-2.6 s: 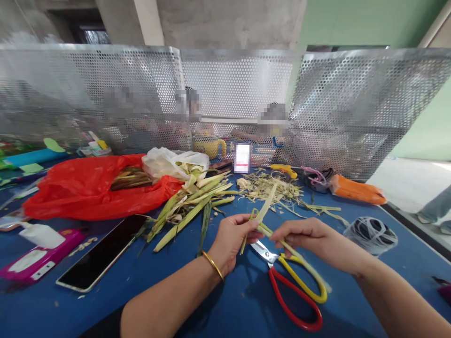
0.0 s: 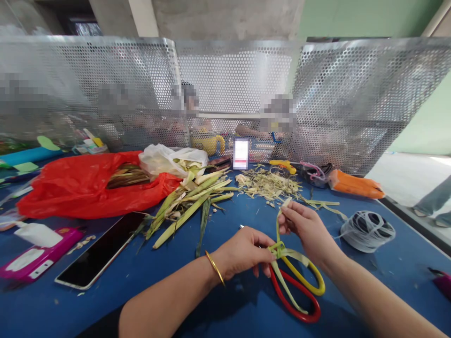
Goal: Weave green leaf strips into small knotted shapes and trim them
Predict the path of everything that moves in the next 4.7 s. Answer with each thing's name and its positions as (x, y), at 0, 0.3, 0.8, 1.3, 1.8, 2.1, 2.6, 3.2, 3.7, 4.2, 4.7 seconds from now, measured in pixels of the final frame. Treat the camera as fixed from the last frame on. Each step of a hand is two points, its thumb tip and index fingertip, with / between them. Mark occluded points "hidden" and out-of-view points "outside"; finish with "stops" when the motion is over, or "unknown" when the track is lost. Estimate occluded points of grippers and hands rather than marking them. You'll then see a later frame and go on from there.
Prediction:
woven green leaf strips: (278, 250) (275, 246) (265, 229) (261, 229) (262, 219) (260, 220) (255, 216) (258, 223) (262, 228) (277, 253) (262, 234)
left hand: (284, 258)/(283, 263) (288, 253)/(276, 261) (275, 232)/(264, 241) (271, 231)/(267, 238) (272, 226)/(267, 231) (268, 221)/(264, 226) (261, 214)/(259, 221) (268, 224)/(264, 229) (270, 224)/(269, 239) (285, 251)/(272, 271) (271, 222)/(269, 243)
right hand: (279, 206)/(282, 218) (279, 207)/(279, 216) (271, 226)/(273, 236) (279, 215)/(276, 221) (257, 248)/(253, 247) (255, 264)/(250, 264) (261, 246)/(253, 231) (273, 230)/(279, 242) (285, 221)/(284, 229) (267, 225)/(278, 236) (274, 233)/(275, 238)

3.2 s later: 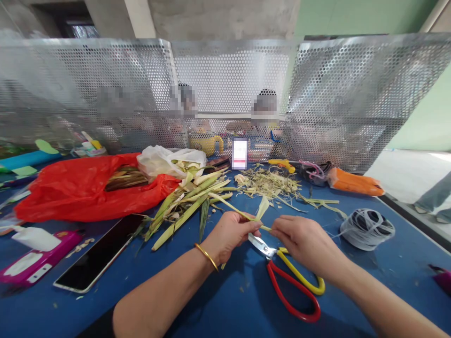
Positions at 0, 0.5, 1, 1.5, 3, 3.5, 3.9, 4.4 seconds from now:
woven green leaf strips: (256, 223) (260, 228) (276, 253) (260, 234) (256, 215) (277, 215) (277, 226) (270, 232)
left hand: (267, 224)/(262, 229) (268, 224)/(268, 239) (283, 251)/(271, 271) (269, 222)/(267, 243) (267, 220)/(264, 216) (269, 222)/(270, 209) (270, 219)/(273, 229) (273, 227)/(260, 216)
right hand: (271, 229)/(278, 241) (284, 220)/(283, 228) (266, 225)/(277, 235) (272, 233)/(274, 238) (267, 217)/(268, 223) (281, 207)/(283, 214) (281, 209)/(284, 218) (271, 214)/(276, 223)

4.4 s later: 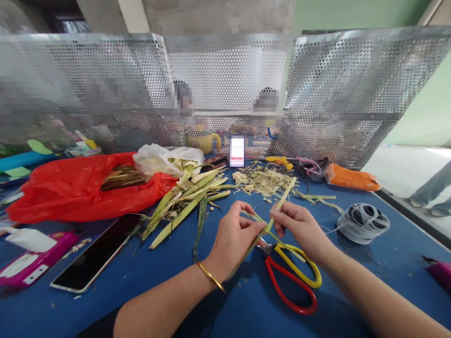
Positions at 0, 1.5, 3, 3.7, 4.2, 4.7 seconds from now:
woven green leaf strips: (267, 228) (255, 218) (257, 220) (260, 220) (255, 221) (258, 217)
left hand: (270, 223)/(257, 213) (251, 215)/(260, 222) (260, 216)/(264, 230) (256, 218)/(258, 223) (262, 218)/(260, 227) (263, 218)/(267, 221)
right hand: (268, 211)/(273, 219) (262, 240)/(254, 234) (258, 237)/(252, 233) (273, 220)/(275, 229) (262, 237)/(254, 235) (264, 232)/(257, 230)

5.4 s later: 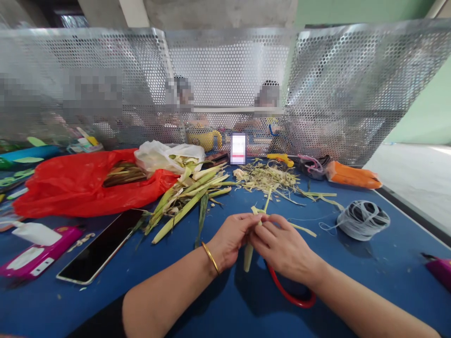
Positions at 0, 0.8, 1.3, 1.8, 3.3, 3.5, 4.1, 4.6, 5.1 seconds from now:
woven green leaf strips: (258, 215) (257, 215) (257, 215) (247, 210) (251, 211) (255, 215) (257, 216) (264, 231) (268, 231)
left hand: (266, 219)/(268, 220) (266, 217)/(258, 214) (270, 222)/(267, 216) (257, 213)/(251, 209) (258, 215)/(258, 213) (261, 219)/(262, 216) (261, 221)/(262, 219) (259, 234)/(262, 241) (278, 240)/(270, 252)
right hand: (256, 239)/(250, 239) (266, 215)/(266, 223) (263, 211)/(266, 222) (259, 238)/(248, 237) (272, 205)/(268, 207) (266, 212)/(264, 215) (266, 220)/(270, 229) (263, 216)/(265, 224) (269, 210)/(273, 220)

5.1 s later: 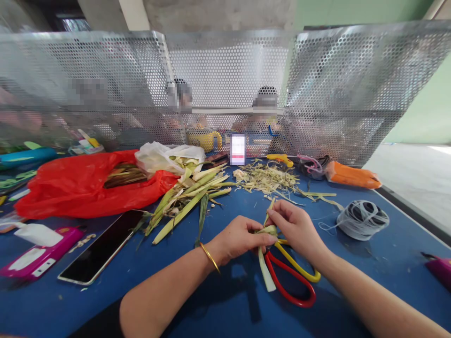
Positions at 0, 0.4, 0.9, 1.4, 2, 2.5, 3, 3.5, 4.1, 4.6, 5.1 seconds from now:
woven green leaf strips: (268, 231) (268, 232) (254, 216) (249, 218) (249, 216) (261, 235) (260, 233) (269, 241) (256, 220) (256, 218) (251, 211)
left hand: (278, 240)/(270, 252) (277, 238)/(272, 248) (269, 221)/(261, 228) (261, 213)/(258, 215) (260, 212)/(257, 219) (273, 223)/(268, 237) (274, 230)/(271, 236) (279, 234)/(273, 252) (262, 211)/(259, 221) (269, 221)/(263, 220) (261, 213)/(257, 214)
right hand: (268, 210)/(272, 221) (272, 206)/(272, 214) (252, 248)/(249, 246) (250, 267)/(251, 271) (271, 216)/(277, 226) (266, 211)/(269, 218) (280, 196)/(284, 190) (261, 215)/(270, 225) (259, 238)/(254, 238) (257, 244)/(257, 249) (260, 221)/(266, 230)

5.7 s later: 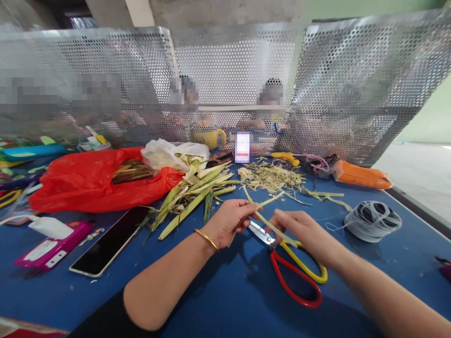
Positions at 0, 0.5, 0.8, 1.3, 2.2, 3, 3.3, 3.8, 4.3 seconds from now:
woven green leaf strips: (254, 208) (264, 226) (269, 235) (274, 240) (261, 214) (258, 213) (257, 214) (275, 205) (268, 221)
left hand: (264, 204)/(261, 214) (273, 225)/(269, 236) (275, 227)/(275, 242) (283, 236)/(275, 253) (271, 218)/(267, 219) (266, 210)/(264, 214) (268, 213)/(262, 213) (247, 192)/(250, 197) (275, 232)/(277, 231)
right hand: (272, 213)/(271, 236) (275, 204)/(277, 212) (271, 214)/(273, 223) (269, 214)/(271, 224) (263, 241)/(260, 242) (269, 218)/(269, 216) (272, 216)/(272, 223) (294, 204)/(279, 207) (280, 215)/(272, 218)

